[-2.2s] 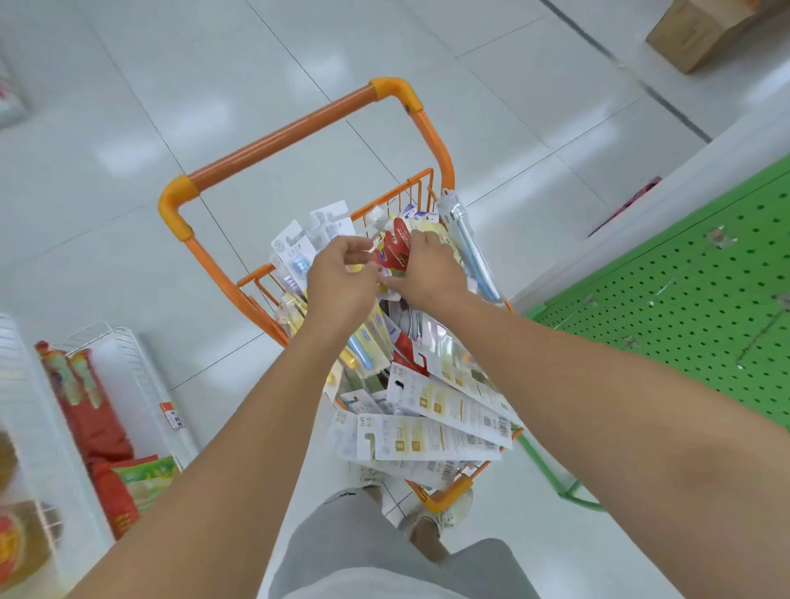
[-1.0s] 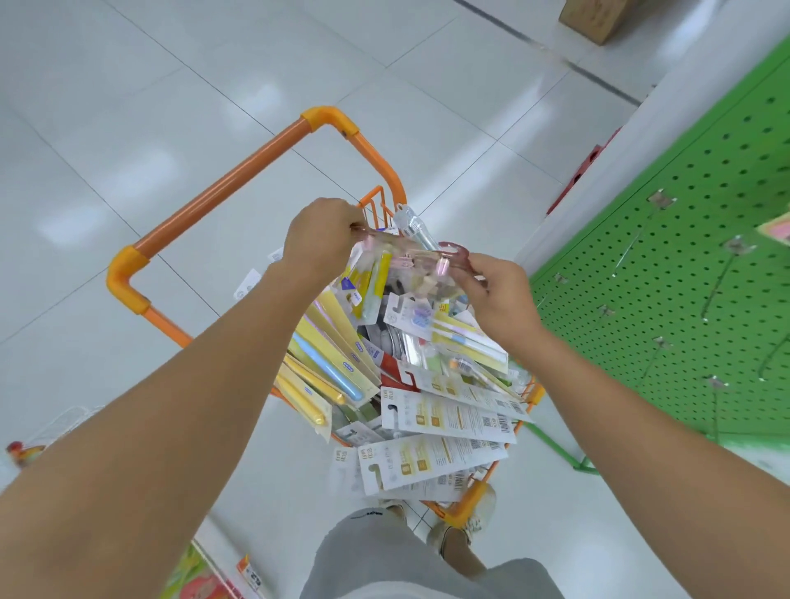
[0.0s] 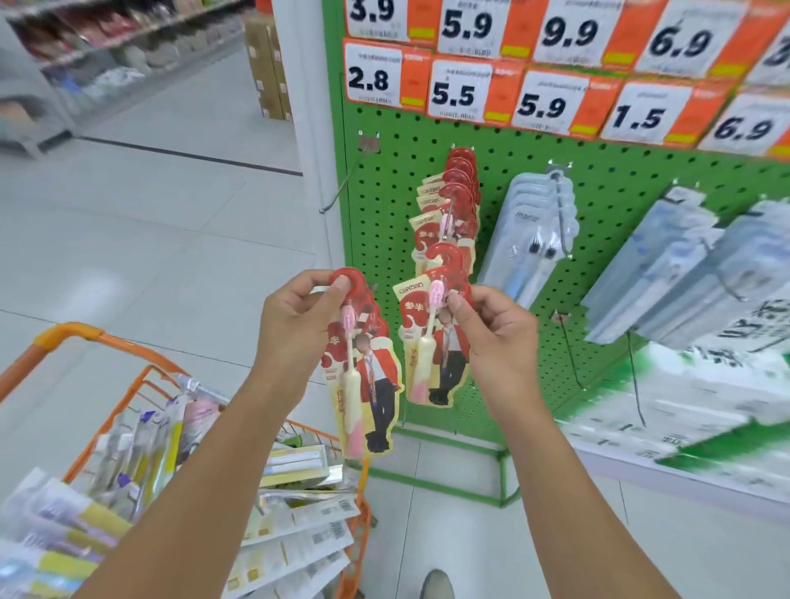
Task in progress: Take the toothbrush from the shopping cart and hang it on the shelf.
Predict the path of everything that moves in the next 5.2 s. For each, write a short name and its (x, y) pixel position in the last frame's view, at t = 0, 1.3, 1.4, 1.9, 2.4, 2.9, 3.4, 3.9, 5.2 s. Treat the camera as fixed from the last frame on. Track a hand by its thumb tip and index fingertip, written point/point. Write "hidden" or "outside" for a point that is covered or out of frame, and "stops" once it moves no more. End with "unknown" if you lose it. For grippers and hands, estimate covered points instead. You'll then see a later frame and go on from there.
red Canban toothbrush pack: (363, 371) (443, 288) (445, 282) (441, 275) (441, 275) hidden hidden hidden hidden
red Canban toothbrush pack: (434, 333) (437, 313) (436, 303) (430, 298) (436, 294) stops
left hand: (345, 282)/(350, 286) (452, 237)/(429, 215) (450, 252)/(417, 222) (418, 268)/(402, 249) (343, 339)/(338, 333) (194, 597)/(175, 583) outside/(207, 585) (214, 593)/(199, 574) (191, 528)/(181, 508)
right hand: (454, 297)/(444, 298) (461, 287)/(456, 284) (461, 285)/(457, 281) (454, 279)/(448, 290) (435, 327)/(447, 336) outside/(259, 519) outside/(263, 523) (269, 580)/(262, 548) (230, 425)/(247, 406)

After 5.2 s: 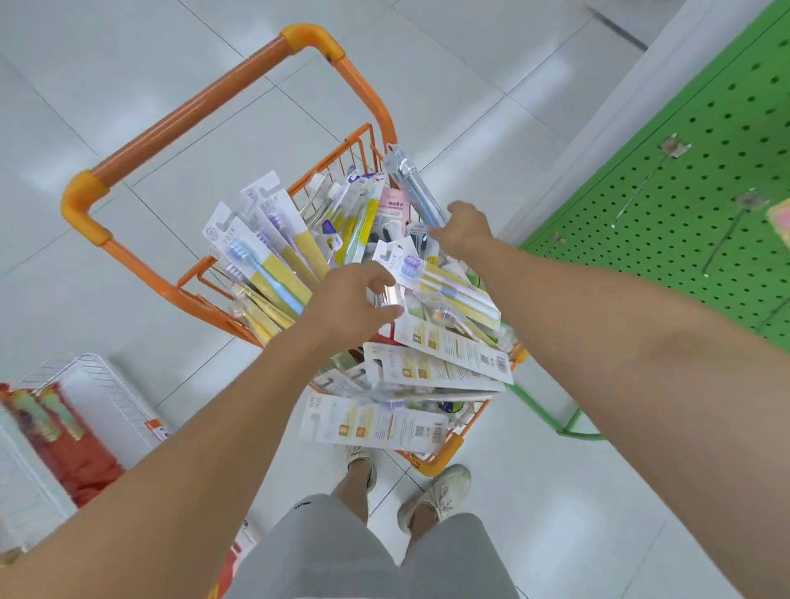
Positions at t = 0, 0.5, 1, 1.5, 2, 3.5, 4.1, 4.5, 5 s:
clear twin pack of blue and white toothbrushes: (417, 194) (362, 191) (278, 216) (586, 231) outside outside stops
yellow twin pack of blue and purple toothbrushes: (438, 284) (433, 287) (427, 290) (627, 284) (779, 411) (700, 215) (691, 139) (669, 142) (732, 44)
left hand: (400, 307)/(392, 284) (404, 228)/(390, 212) (305, 232)/(287, 220) (621, 242)/(658, 259) outside outside outside outside outside
right hand: (429, 230)/(446, 220) (419, 228)/(409, 236) (415, 277)/(432, 270) (639, 281)/(651, 270) outside outside outside outside outside

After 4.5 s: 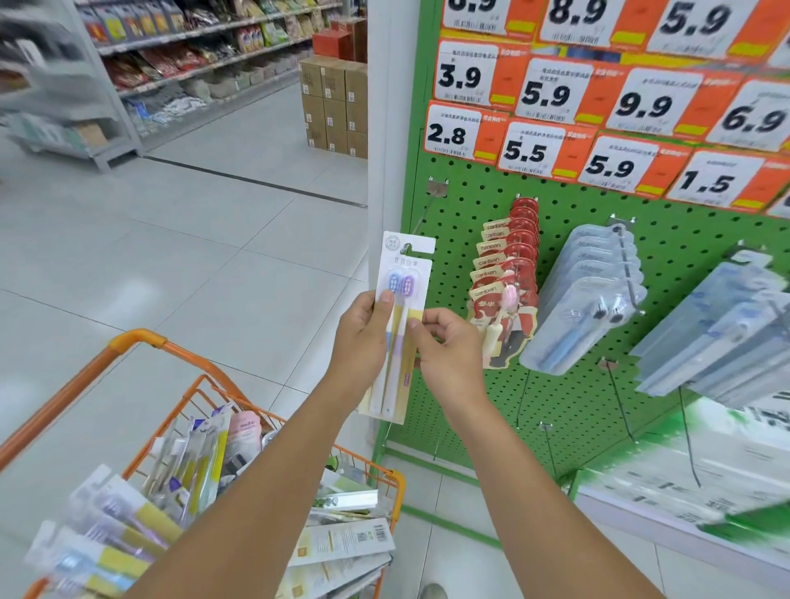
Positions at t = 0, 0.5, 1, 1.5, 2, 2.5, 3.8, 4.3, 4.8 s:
yellow twin pack of blue and purple toothbrushes: (396, 327) (418, 251) stops
yellow twin pack of blue and purple toothbrushes: hidden hidden hidden (276, 585) (297, 540) (276, 532) (330, 514) (334, 513) (326, 487)
yellow twin pack of blue and purple toothbrushes: hidden hidden hidden outside outside outside (210, 551) (200, 534) (210, 543)
yellow twin pack of orange and gray toothbrushes: hidden hidden hidden hidden hidden hidden (314, 518) (321, 519) (309, 484)
left hand: (386, 290)/(399, 302) (413, 237)/(410, 245) (334, 385)/(333, 389) outside outside outside (149, 520)/(137, 507) (157, 502)/(155, 520) (179, 461)/(183, 462)
right hand: (411, 317)/(405, 322) (402, 304)/(421, 288) (358, 422)/(362, 409) outside/(289, 537) (308, 563)/(294, 542) (272, 522)/(269, 510) (321, 491)/(311, 491) (325, 487)/(312, 494) (321, 465)/(306, 465)

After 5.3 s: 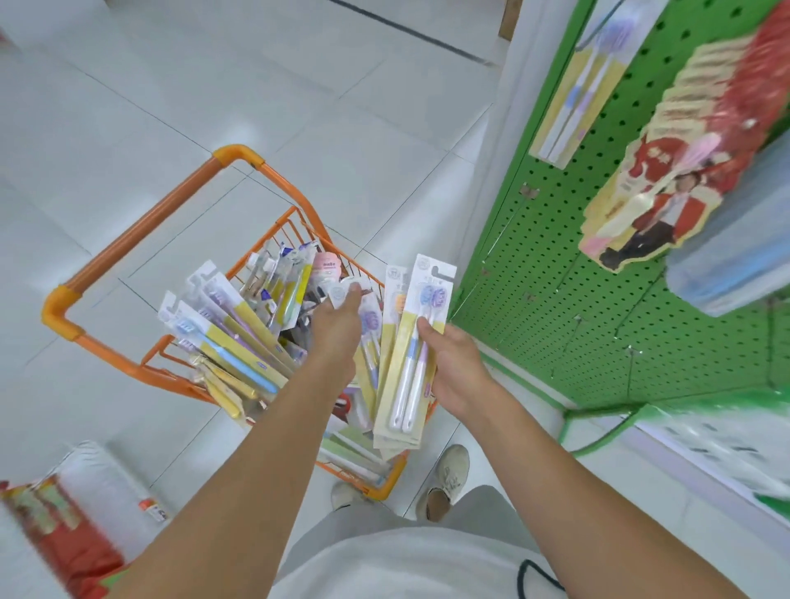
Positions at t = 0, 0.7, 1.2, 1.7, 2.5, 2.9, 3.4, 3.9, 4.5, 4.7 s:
yellow twin pack of blue and purple toothbrushes: (415, 350) (372, 327) (483, 275) (468, 290) (476, 283) (504, 237) (512, 214) stops
yellow twin pack of blue and purple toothbrushes: (363, 346) (293, 366) (385, 308) (409, 291) (426, 286) (437, 289) (456, 304) (468, 291) (463, 301) (462, 298)
yellow twin pack of orange and gray toothbrushes: (391, 333) (384, 382) stops
left hand: (352, 279)/(349, 292) (251, 287)/(262, 300) (382, 239)/(392, 243) (414, 228)/(418, 240) (437, 230)/(445, 238) (461, 241)/(465, 245) (479, 261)/(478, 261) (462, 257)/(470, 252) (462, 266)/(469, 263) (462, 260)/(468, 257)
right hand: (416, 325)/(405, 325) (374, 315)/(372, 323) (491, 282)/(487, 290) (470, 294)/(466, 292) (476, 290)/(472, 286) (502, 240)/(501, 248) (470, 286)/(471, 277) (482, 278)/(481, 270) (480, 288)/(479, 282) (479, 280)/(478, 276)

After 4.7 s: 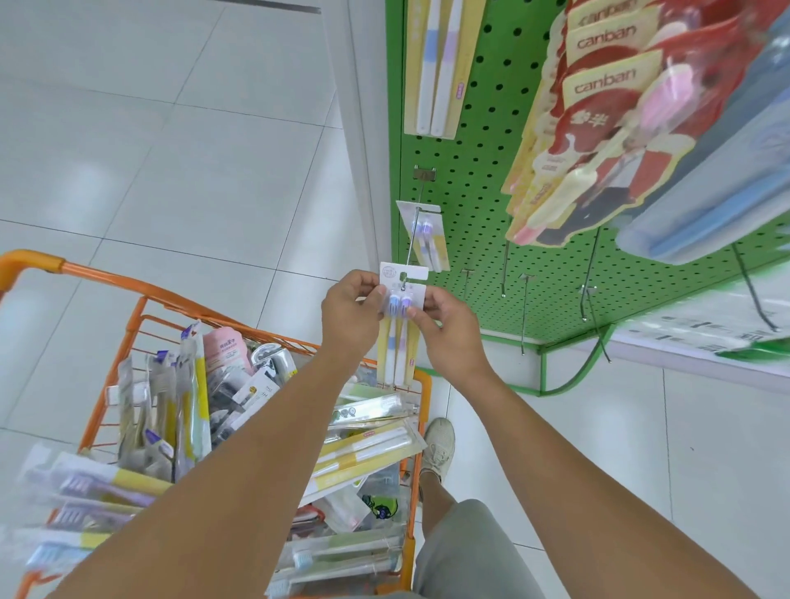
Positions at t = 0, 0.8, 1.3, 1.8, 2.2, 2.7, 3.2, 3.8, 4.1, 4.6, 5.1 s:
yellow twin pack of blue and purple toothbrushes: (399, 325) (414, 226) (423, 221) stops
yellow twin pack of orange and gray toothbrushes: (360, 457) (360, 457) (371, 452) (323, 450) (254, 452) (183, 474) (146, 476) (124, 521) (100, 532) (132, 445) (338, 391)
yellow twin pack of orange and gray toothbrushes: hidden hidden hidden (219, 433) (219, 433) (219, 433) (219, 433) (172, 456) (178, 434) (242, 385) (407, 359)
left hand: (380, 289)/(385, 287) (401, 234)/(394, 224) (357, 438)/(352, 414) (285, 422)/(273, 409) (178, 454)/(156, 427) (140, 516)/(116, 475) (135, 491)/(102, 486) (82, 515)/(96, 525) (65, 529)/(74, 541) (98, 435)/(106, 436) (333, 373)/(334, 385)
right hand: (410, 307)/(407, 301) (426, 230)/(430, 230) (407, 420)/(411, 421) (375, 423)/(368, 424) (315, 416)/(311, 416) (231, 474)/(208, 440) (173, 500)/(175, 488) (131, 490)/(146, 457) (170, 446)/(196, 454) (228, 394)/(237, 374) (409, 343)/(406, 339)

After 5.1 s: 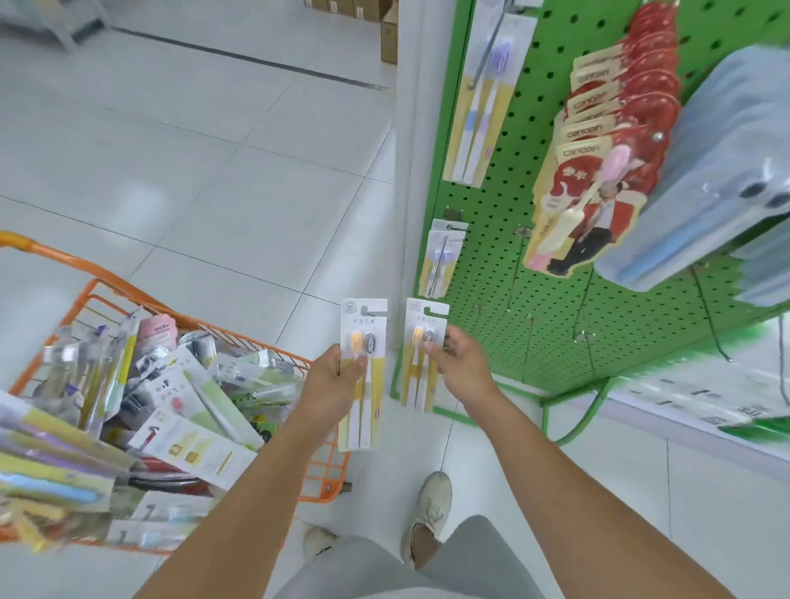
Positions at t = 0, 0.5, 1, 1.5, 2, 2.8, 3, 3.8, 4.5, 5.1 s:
yellow twin pack of orange and gray toothbrushes: (362, 374) (380, 348) (404, 327) (419, 341) (422, 322) (435, 275) (435, 275) hidden hidden hidden
yellow twin pack of orange and gray toothbrushes: (422, 356) (430, 311) (437, 261) (437, 261) (437, 261) (437, 261) (437, 261) hidden hidden hidden
yellow twin pack of blue and purple toothbrushes: (195, 450) (195, 450) (195, 450) (195, 450) (195, 450) (195, 450) (195, 450) (153, 463) outside outside
left hand: (363, 352)/(361, 365) (384, 321)/(377, 340) (405, 310)/(407, 315) (420, 332)/(423, 330) (416, 310)/(414, 308) (361, 324)/(363, 321) (283, 391)/(286, 387) (132, 475)/(138, 462) outside outside
right hand: (426, 341)/(424, 338) (427, 305)/(428, 308) (451, 293)/(439, 309) (443, 316)/(437, 326) (439, 304)/(434, 314) (429, 350)/(424, 349) (333, 414)/(334, 412) (178, 466)/(204, 469) (67, 440)/(84, 429) (154, 441)/(206, 398)

